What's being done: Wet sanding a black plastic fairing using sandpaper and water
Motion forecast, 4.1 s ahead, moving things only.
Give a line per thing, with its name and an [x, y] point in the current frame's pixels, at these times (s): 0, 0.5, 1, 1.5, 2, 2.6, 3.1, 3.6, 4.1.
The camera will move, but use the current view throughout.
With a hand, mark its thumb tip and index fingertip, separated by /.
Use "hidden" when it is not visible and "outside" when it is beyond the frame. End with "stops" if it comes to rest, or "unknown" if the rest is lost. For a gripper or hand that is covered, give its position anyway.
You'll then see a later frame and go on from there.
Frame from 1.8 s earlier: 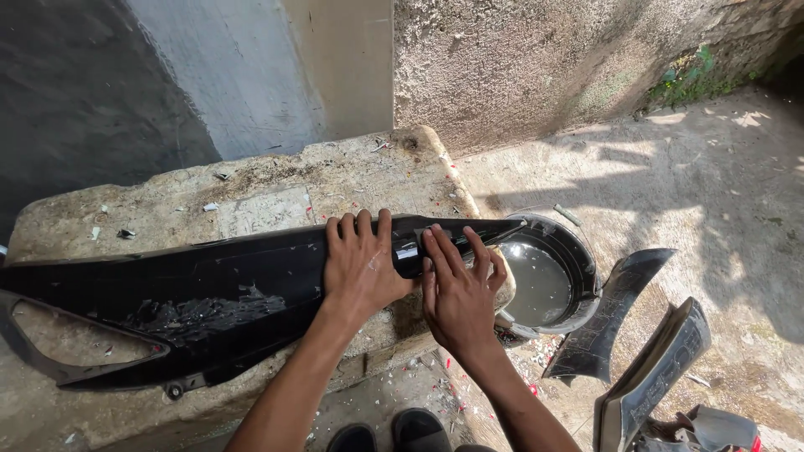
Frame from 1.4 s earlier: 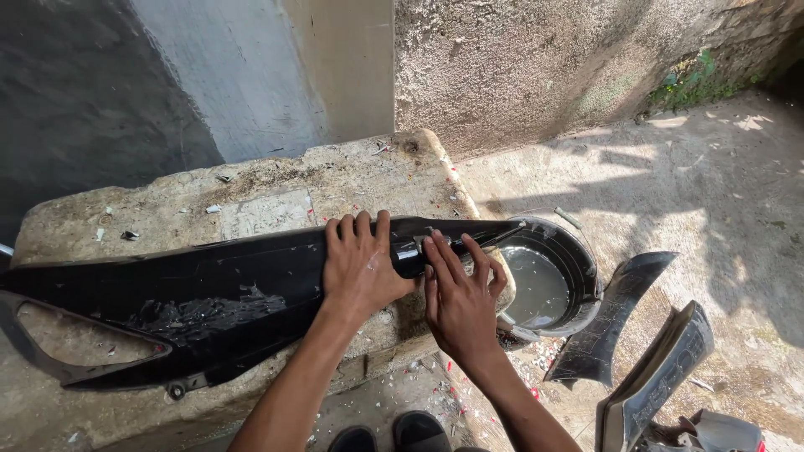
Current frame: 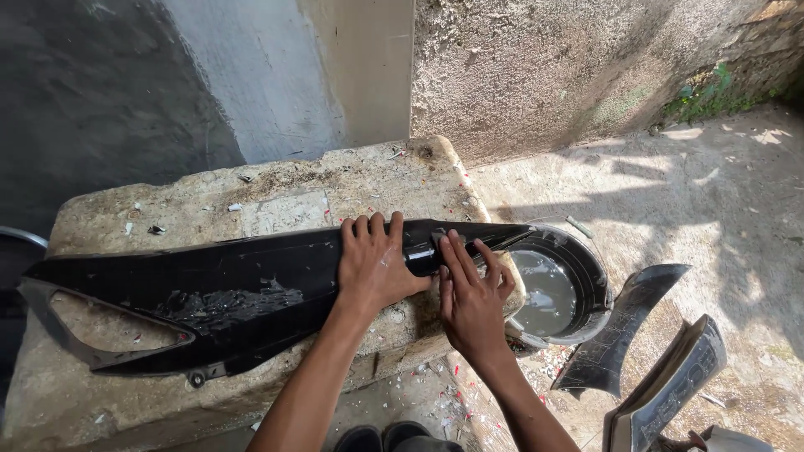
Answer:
small piece of sandpaper: [442, 240] [445, 244] [441, 241] [441, 239] [444, 243] [437, 231] [436, 223] stops
right hand: [444, 270]/[439, 239] [447, 275]/[443, 243] [443, 268]/[441, 240] [444, 265]/[439, 238] [443, 271]/[439, 247] [441, 252]/[433, 224] [439, 239]/[432, 219] stops

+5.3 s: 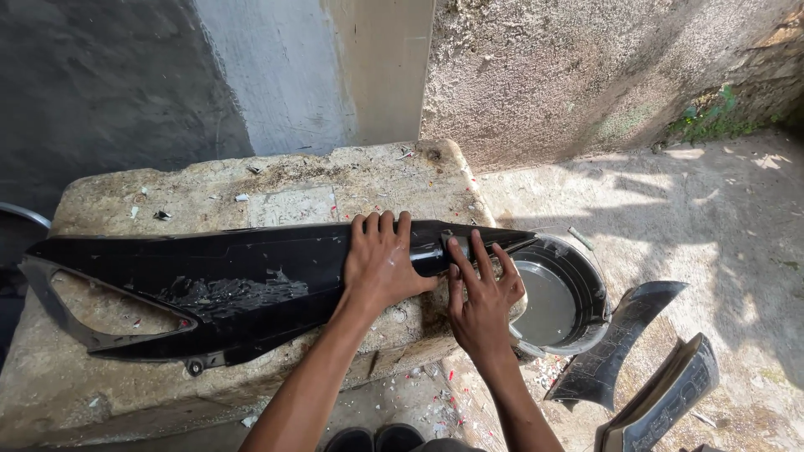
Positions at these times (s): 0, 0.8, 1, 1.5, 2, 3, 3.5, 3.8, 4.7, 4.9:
small piece of sandpaper: [450, 241] [489, 265] [487, 266] [497, 259] [441, 223] [442, 229] [441, 224] [446, 241] stops
right hand: [455, 269]/[447, 243] [499, 280]/[491, 257] [499, 280]/[491, 257] [504, 273]/[493, 253] [445, 241]/[438, 220] [448, 246]/[442, 228] [446, 242]/[439, 222] [449, 268]/[443, 241] [450, 262]/[444, 235] [450, 260]/[443, 235]

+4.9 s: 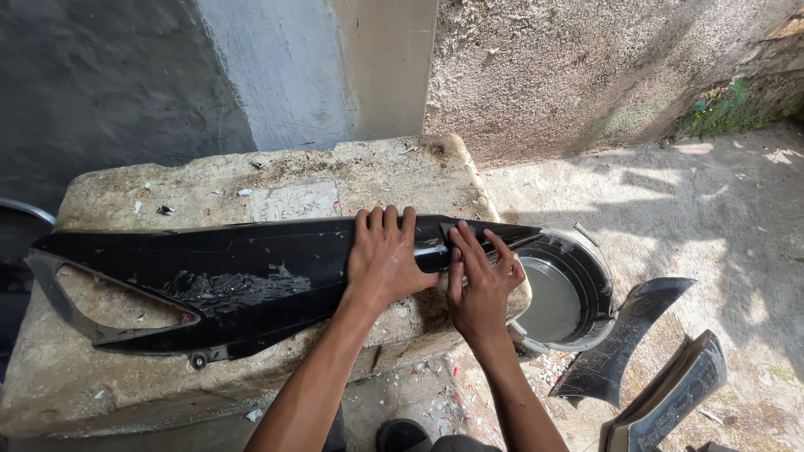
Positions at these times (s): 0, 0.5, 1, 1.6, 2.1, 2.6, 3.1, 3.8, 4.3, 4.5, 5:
small piece of sandpaper: [450, 232] [450, 231] [452, 228] [450, 219] [448, 219] [450, 218] [452, 219] [488, 241] [470, 236] [467, 260] [468, 266]
left hand: [443, 272]/[405, 215] [443, 272]/[406, 215] [444, 270]/[406, 215] [443, 276]/[406, 217] [444, 278]/[405, 218] [445, 273]/[408, 216] [445, 276]/[408, 216] [441, 292]/[410, 221] stops
right hand: [456, 255]/[450, 230] [454, 255]/[448, 230] [454, 247]/[450, 227] [453, 236]/[446, 218] [451, 235]/[444, 218] [452, 235]/[447, 219] [456, 242]/[450, 219] [489, 266]/[486, 240] [468, 259]/[460, 233] [463, 292]/[460, 263] [470, 296]/[465, 267]

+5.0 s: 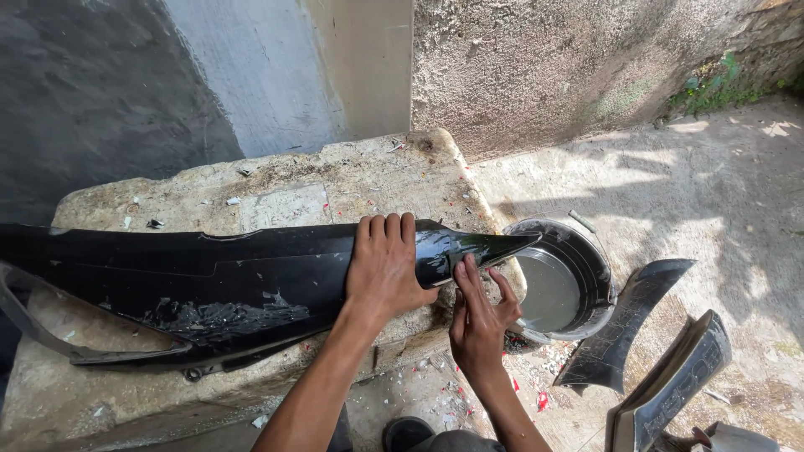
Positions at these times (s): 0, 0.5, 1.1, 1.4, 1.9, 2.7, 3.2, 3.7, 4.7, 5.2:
small piece of sandpaper: [457, 262] [458, 260] [459, 240] [457, 259] [454, 263] [454, 231] [454, 231] [454, 241] [452, 260] [450, 262]
right hand: [460, 293]/[454, 265] [458, 290]/[457, 261] [460, 265]/[451, 238] [460, 293]/[451, 263] [452, 298]/[454, 267] [457, 261]/[452, 229] [455, 263]/[449, 232] [448, 273]/[455, 243] [449, 293]/[444, 258] [450, 297]/[445, 266]

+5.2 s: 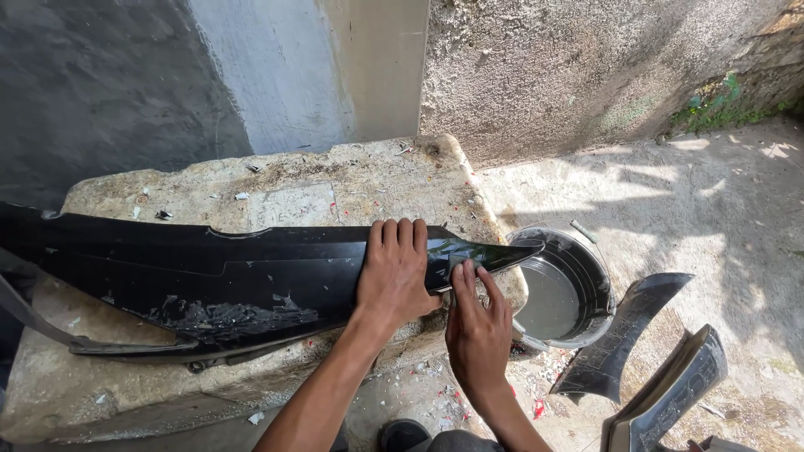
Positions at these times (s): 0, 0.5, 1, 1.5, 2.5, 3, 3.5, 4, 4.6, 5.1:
small piece of sandpaper: [457, 265] [458, 266] [461, 268] [457, 264] [460, 262] [465, 252] [464, 250] [463, 240] stops
right hand: [455, 300]/[452, 269] [453, 303]/[457, 270] [460, 304]/[461, 270] [455, 297]/[458, 268] [460, 295]/[456, 265] [461, 278]/[465, 252] [462, 275]/[464, 251] [464, 271]/[460, 242] [466, 270]/[463, 237] [468, 271]/[466, 238]

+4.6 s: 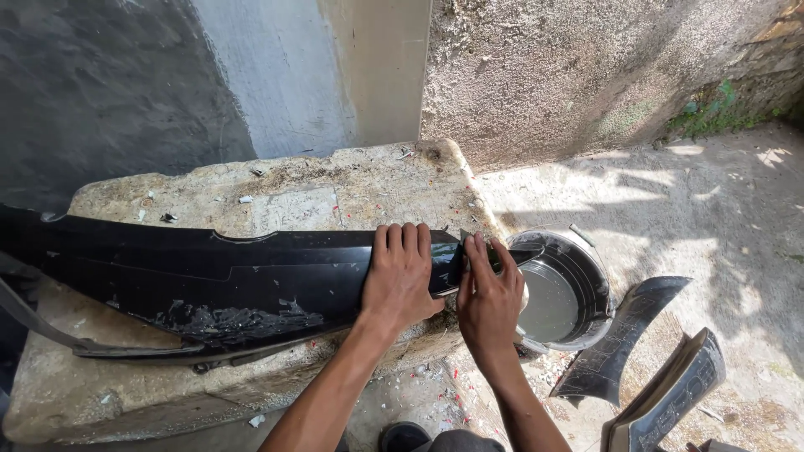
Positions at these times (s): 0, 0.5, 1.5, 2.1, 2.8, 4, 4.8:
small piece of sandpaper: [467, 239] [469, 239] [466, 248] [462, 271] [464, 235] [457, 266] [462, 232]
right hand: [468, 272]/[465, 238] [470, 272]/[468, 239] [462, 278]/[467, 249] [460, 305]/[456, 274] [470, 260]/[463, 232] [453, 300]/[457, 270] [468, 263]/[463, 233]

